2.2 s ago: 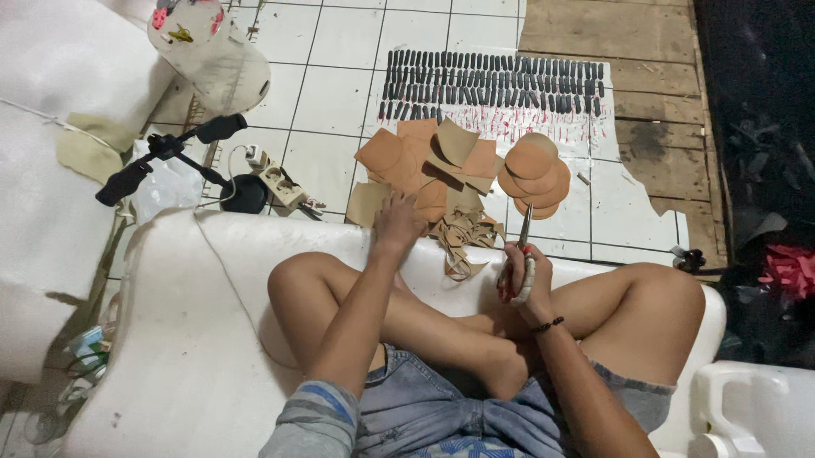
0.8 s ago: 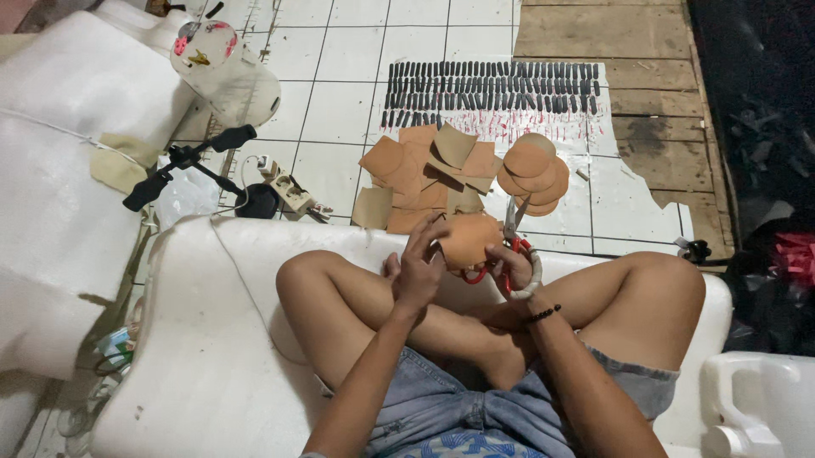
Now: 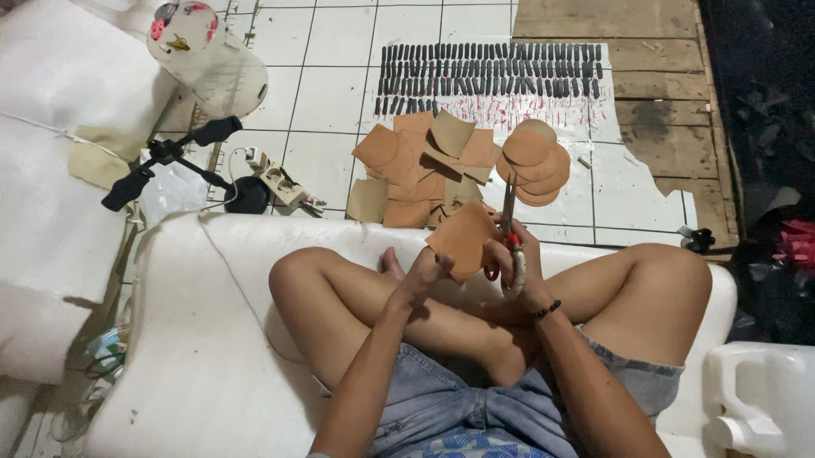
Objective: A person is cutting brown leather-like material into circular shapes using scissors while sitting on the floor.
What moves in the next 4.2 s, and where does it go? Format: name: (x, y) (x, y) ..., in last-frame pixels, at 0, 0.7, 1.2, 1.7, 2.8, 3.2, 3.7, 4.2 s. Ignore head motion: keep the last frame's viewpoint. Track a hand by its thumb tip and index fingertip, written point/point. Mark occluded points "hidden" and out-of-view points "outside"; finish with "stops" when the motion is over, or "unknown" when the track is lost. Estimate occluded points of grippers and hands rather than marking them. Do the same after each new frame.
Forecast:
red-handled scissors: (508, 237) (475, 255) (473, 258) (473, 257) (472, 258) (471, 259) (470, 258) (459, 267)
brown leather piece: (462, 239) (428, 221) (438, 227) (439, 227) (430, 225) (424, 222) stops
left hand: (465, 251)/(472, 240) (438, 229)/(424, 230) (449, 234)/(439, 234) (451, 239)/(441, 236) (448, 225)/(423, 232) (432, 230)/(416, 234) (416, 238)/(413, 208) (457, 244)/(445, 247)
right hand: (487, 245)/(487, 222) (463, 253)/(454, 258) (462, 249)/(456, 263) (462, 247)/(456, 262) (457, 254)/(456, 263) (457, 253)/(456, 257) (457, 253)/(457, 260) (450, 264)/(455, 258)

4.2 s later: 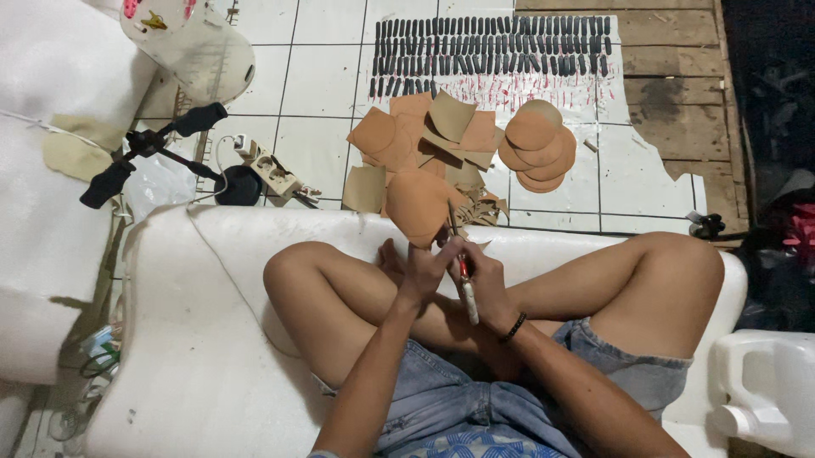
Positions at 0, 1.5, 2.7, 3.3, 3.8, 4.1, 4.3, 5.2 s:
left hand: (457, 236)/(445, 239) (449, 226)/(425, 239) (423, 208)/(427, 230) (434, 233)/(423, 236) (449, 223)/(397, 230) (447, 224)/(408, 231) (440, 221)/(421, 234) (437, 213)/(436, 238)
right hand: (450, 257)/(456, 250) (454, 244)/(450, 257) (436, 262)/(446, 268) stops

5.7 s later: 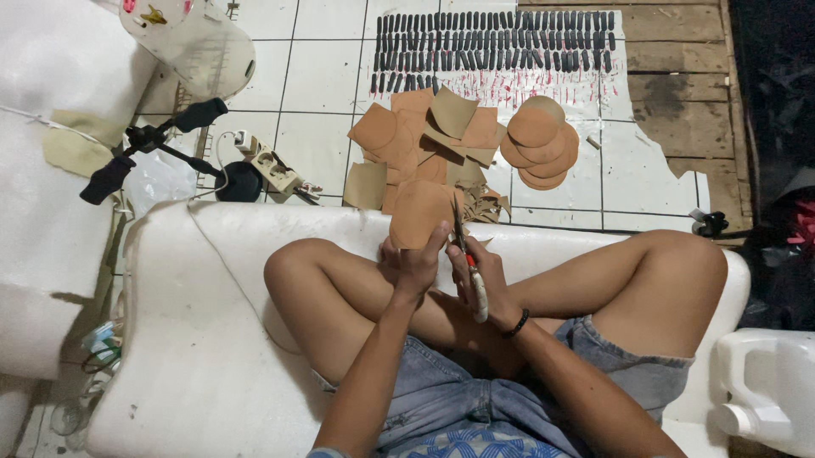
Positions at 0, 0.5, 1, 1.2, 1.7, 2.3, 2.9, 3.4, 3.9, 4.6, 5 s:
left hand: (450, 223)/(437, 220) (436, 214)/(439, 239) (446, 215)/(415, 233) (450, 220)/(402, 230) (447, 219)/(423, 235) (443, 213)/(425, 231) (455, 224)/(414, 230) (438, 218)/(436, 240) (442, 240)/(428, 230) (448, 222)/(433, 239) (436, 220)/(428, 240)

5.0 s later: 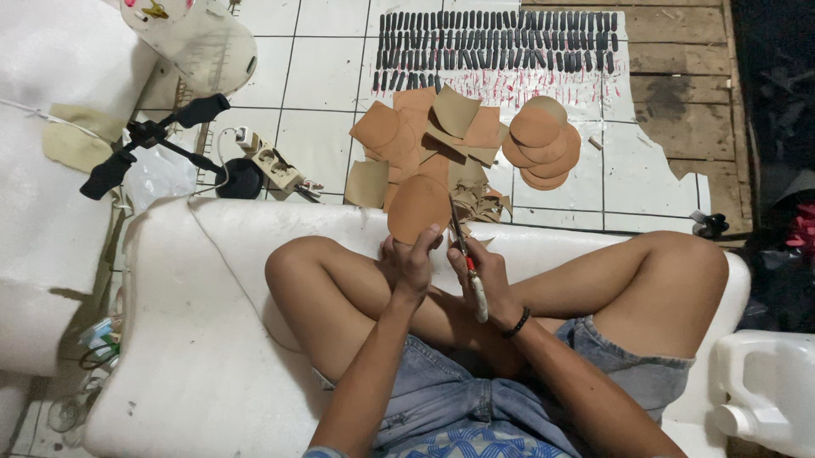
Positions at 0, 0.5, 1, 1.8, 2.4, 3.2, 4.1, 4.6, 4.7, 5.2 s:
left hand: (439, 220)/(430, 239) (426, 217)/(427, 239) (448, 224)/(418, 223) (446, 222)/(436, 238) (431, 217)/(425, 240) (451, 220)/(420, 227) (446, 221)/(434, 237) (436, 217)/(437, 244) (436, 214)/(439, 239) (450, 222)/(429, 236)

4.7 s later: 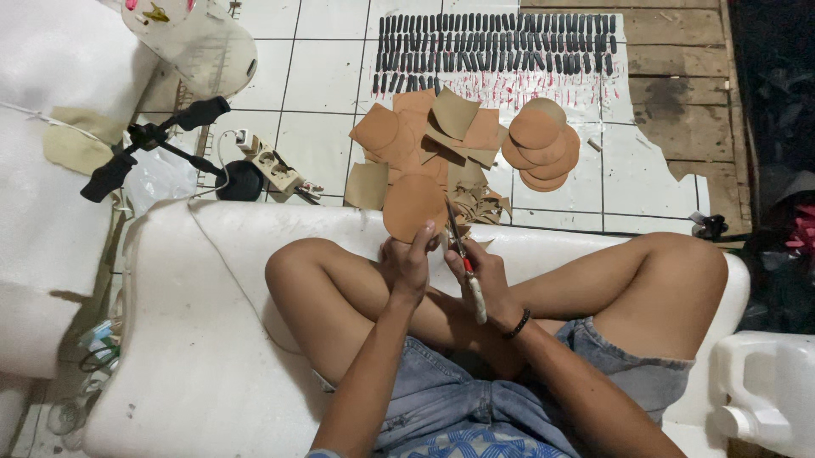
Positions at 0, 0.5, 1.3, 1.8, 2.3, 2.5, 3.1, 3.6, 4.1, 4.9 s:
red-handled scissors: (465, 258) (468, 258) (467, 257) (472, 255) (470, 255) (470, 255) (480, 250) (505, 235) (488, 244) (476, 249)
brown leather piece: (415, 209) (423, 217) (421, 213) (426, 214) (422, 211) (421, 210) (418, 210) (459, 224) (428, 210) (436, 214)
left hand: (436, 216)/(439, 241) (449, 224)/(429, 238) (455, 219)/(433, 227) (458, 217)/(421, 219) (451, 214)/(435, 226) (443, 212)/(443, 227) (441, 217)/(428, 225) (463, 230)/(463, 236) (438, 220)/(424, 222) (452, 223)/(447, 236)
right hand: (446, 252)/(450, 254) (453, 253)/(448, 256) (450, 252)/(449, 255) (457, 249)/(457, 255) (457, 247)/(456, 254) (455, 247)/(454, 255) (466, 239)/(459, 250) (492, 224)/(492, 239) (476, 232)/(462, 235) (459, 243)/(455, 254)

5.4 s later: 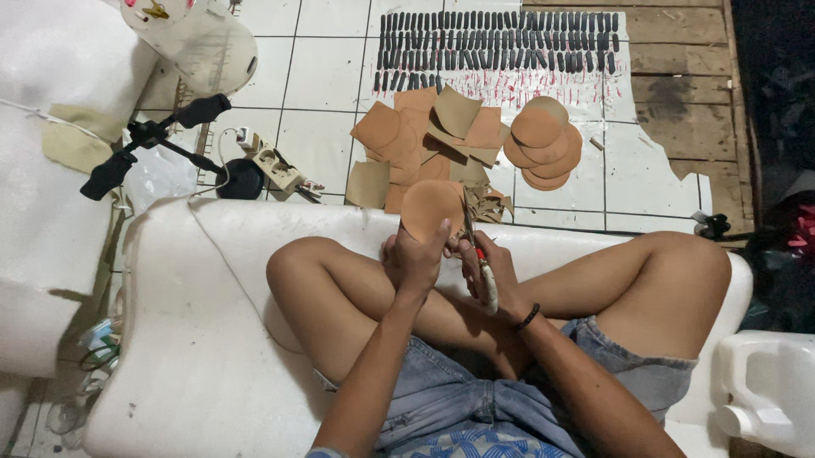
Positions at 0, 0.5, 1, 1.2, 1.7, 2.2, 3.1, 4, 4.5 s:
left hand: (449, 212)/(440, 231) (440, 220)/(430, 222) (435, 216)/(426, 238) (446, 219)/(427, 231) (443, 217)/(425, 233) (428, 209)/(423, 223) (450, 223)/(435, 237) (459, 215)/(429, 225) (459, 216)/(426, 233)

